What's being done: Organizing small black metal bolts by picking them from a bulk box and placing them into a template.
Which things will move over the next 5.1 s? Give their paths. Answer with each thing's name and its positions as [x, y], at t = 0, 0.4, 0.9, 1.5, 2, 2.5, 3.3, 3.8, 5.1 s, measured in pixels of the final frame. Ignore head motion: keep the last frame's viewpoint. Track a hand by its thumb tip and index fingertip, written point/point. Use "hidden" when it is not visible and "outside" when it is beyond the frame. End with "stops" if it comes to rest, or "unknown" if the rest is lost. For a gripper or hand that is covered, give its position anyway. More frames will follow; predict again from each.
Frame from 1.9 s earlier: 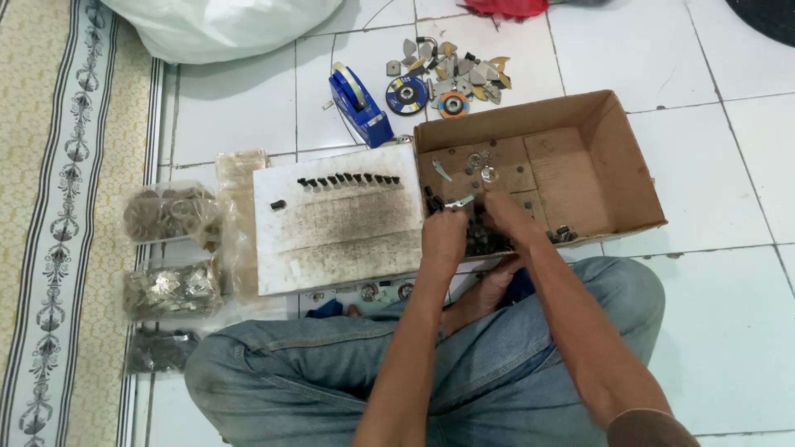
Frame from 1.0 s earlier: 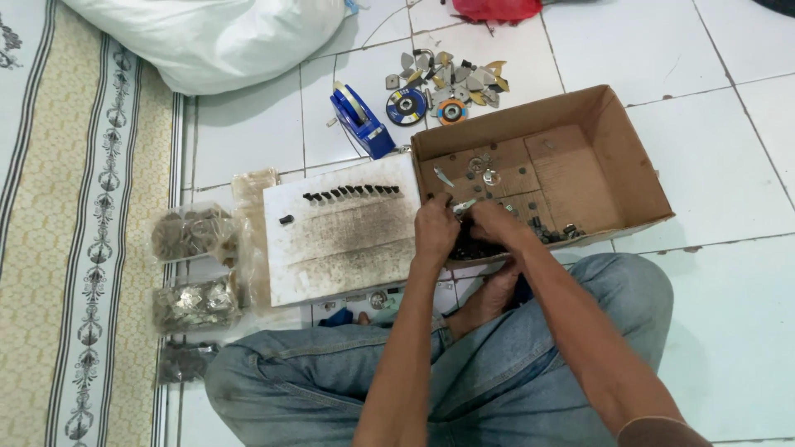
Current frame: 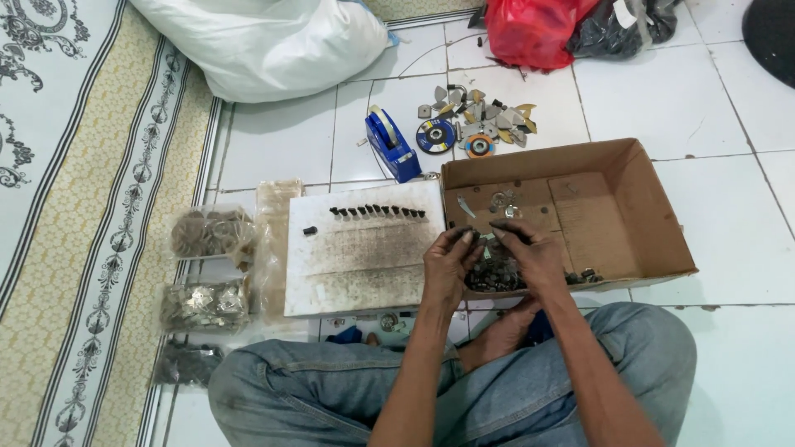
small black bolt: [477, 236] [476, 235] [475, 235] [477, 237] [455, 249] [380, 253] [332, 217] stops
left hand: [469, 236]/[467, 231] [465, 235]/[466, 230] [468, 237]/[469, 231] [469, 240]/[471, 235] [449, 256]/[453, 248] [371, 258]/[369, 249] [326, 227]/[320, 219] [327, 233]/[316, 222] [473, 243]/[481, 225]
right hand: [497, 232]/[500, 222] [486, 235]/[491, 221] [486, 235]/[486, 229] [484, 245]/[482, 240] [466, 257]/[463, 248] [385, 254]/[379, 243] [341, 223]/[321, 218] [345, 227]/[328, 212] [492, 227]/[493, 233]

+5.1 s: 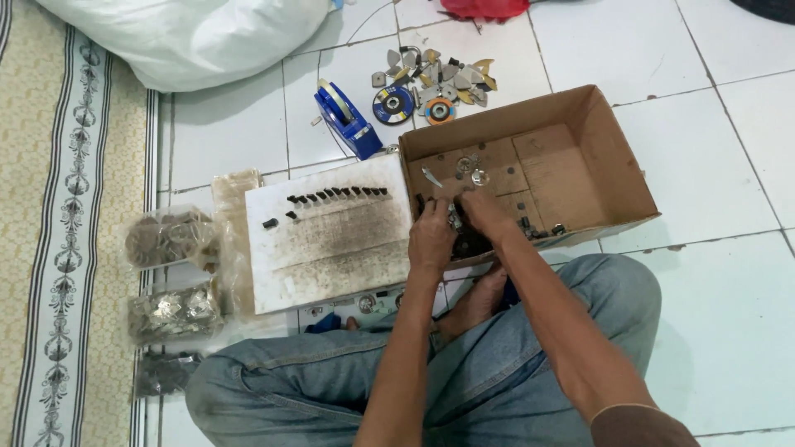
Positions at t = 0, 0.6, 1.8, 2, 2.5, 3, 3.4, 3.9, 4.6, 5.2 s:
small black bolt: hidden hidden hidden hidden [464, 198] [463, 196] [459, 197] [450, 202] [351, 235] [309, 206]
left hand: [440, 222]/[446, 203] [438, 220]/[445, 205] [457, 215]/[448, 198] [453, 211]/[452, 199] [458, 208]/[458, 197] [457, 204]/[457, 196] [452, 203]/[450, 196] [441, 212]/[439, 204] [329, 259]/[328, 246] [277, 229]/[281, 215]
right hand: [461, 201]/[463, 207] [456, 212]/[461, 222] [471, 203]/[475, 195] [487, 189]/[489, 187] [475, 195]/[479, 183] [468, 198]/[469, 191] [465, 198]/[466, 193] [452, 210]/[457, 203] [343, 239]/[338, 228] [303, 211]/[293, 201]

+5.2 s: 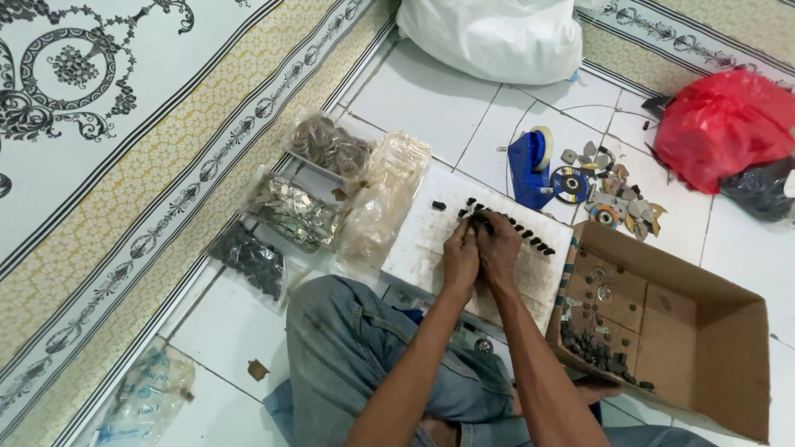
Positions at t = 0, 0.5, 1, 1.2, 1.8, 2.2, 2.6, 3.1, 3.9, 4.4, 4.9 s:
left hand: [469, 225]/[468, 213] [494, 250]/[487, 240] [571, 332]/[575, 330] [562, 331]/[567, 329] [575, 331]/[575, 341] [578, 331]/[576, 343] [581, 321]/[601, 309] [583, 322]/[598, 309] [606, 324]/[604, 311] [621, 325]/[619, 315] [620, 321]/[618, 311]
right hand: [479, 222]/[480, 210] [497, 237]/[500, 228] [590, 348]/[592, 346] [577, 343]/[575, 334] [580, 345]/[583, 334] [594, 329]/[599, 350] [577, 313]/[576, 300] [555, 308]/[553, 301] [622, 332]/[623, 316] [635, 325]/[635, 318] [636, 325]/[633, 318]

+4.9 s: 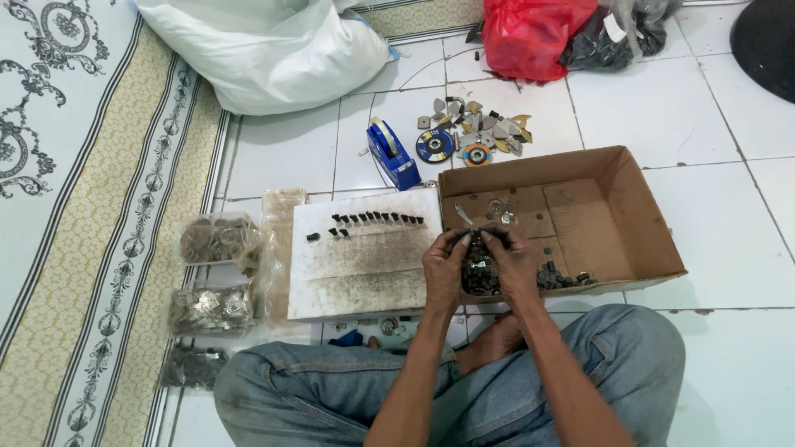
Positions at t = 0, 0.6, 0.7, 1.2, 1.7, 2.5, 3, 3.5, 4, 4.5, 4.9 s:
small black bolt: [476, 231] [474, 234] [474, 236] [456, 246] [408, 269] [348, 223] [351, 231] stops
left hand: [470, 237]/[468, 229] [468, 240]/[467, 233] [467, 241]/[466, 233] [453, 257]/[453, 247] [406, 288]/[392, 270] [335, 232]/[333, 229] [361, 239]/[361, 231] [471, 266]/[476, 252] [472, 263]/[474, 245] [472, 269]/[477, 252] [474, 264]/[481, 255]
right hand: [485, 232]/[487, 227] [485, 236]/[483, 232] [481, 239]/[480, 234] [466, 254]/[465, 244] [415, 279]/[409, 258] [354, 227]/[346, 212] [374, 236]/[362, 224] [514, 279]/[512, 272] [479, 255]/[476, 250] [487, 261]/[486, 253] [488, 259]/[490, 245]

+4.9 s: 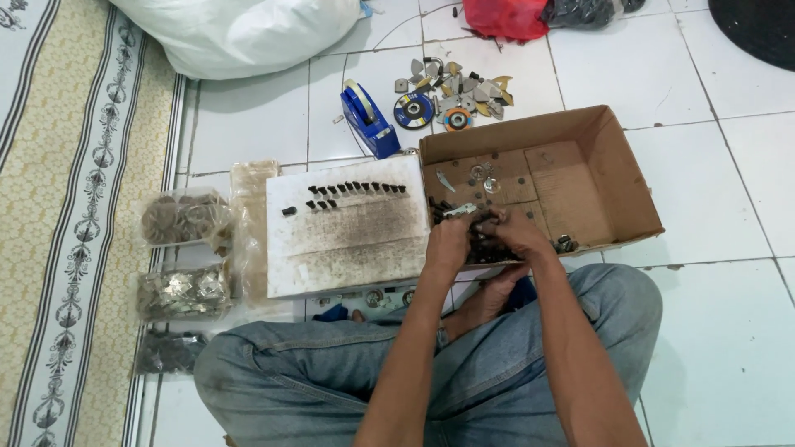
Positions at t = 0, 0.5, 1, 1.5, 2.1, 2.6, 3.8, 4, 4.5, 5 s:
left hand: [460, 231]/[467, 222] [458, 226]/[464, 214] [459, 223]/[464, 215] [458, 225]/[464, 215] [462, 226]/[467, 213] [462, 226]/[467, 215] [460, 227]/[468, 214] [463, 224]/[471, 212] [461, 207]/[460, 200] [463, 207]/[460, 199]
right hand: [474, 226]/[476, 212] [491, 235]/[489, 228] [489, 227]/[487, 215] [503, 216]/[504, 207] [491, 206]/[504, 218] [495, 228]/[489, 217] [483, 212]/[486, 201] [478, 207]/[488, 197] [481, 203]/[485, 193] [475, 204]/[480, 197]

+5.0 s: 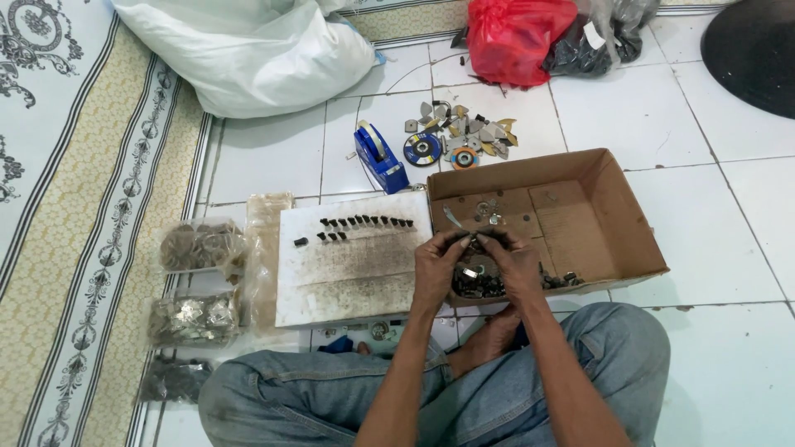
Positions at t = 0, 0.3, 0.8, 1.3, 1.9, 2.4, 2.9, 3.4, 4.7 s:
small black bolt: [473, 235] [471, 238] [472, 250] [431, 267] [359, 239] [348, 229] [354, 233] stops
left hand: [468, 241]/[465, 233] [466, 245]/[464, 236] [465, 255]/[468, 248] [425, 273]/[426, 264] [348, 252]/[347, 241] [337, 244]/[338, 232] [404, 246]/[409, 236] [471, 270]/[471, 282] [473, 271]/[474, 284]
right hand: [480, 238]/[484, 232] [477, 243]/[478, 235] [475, 253]/[472, 252] [436, 271]/[431, 261] [362, 239]/[359, 230] [354, 231]/[348, 220] [439, 234]/[433, 226] [520, 262]/[522, 260] [509, 258]/[508, 250]

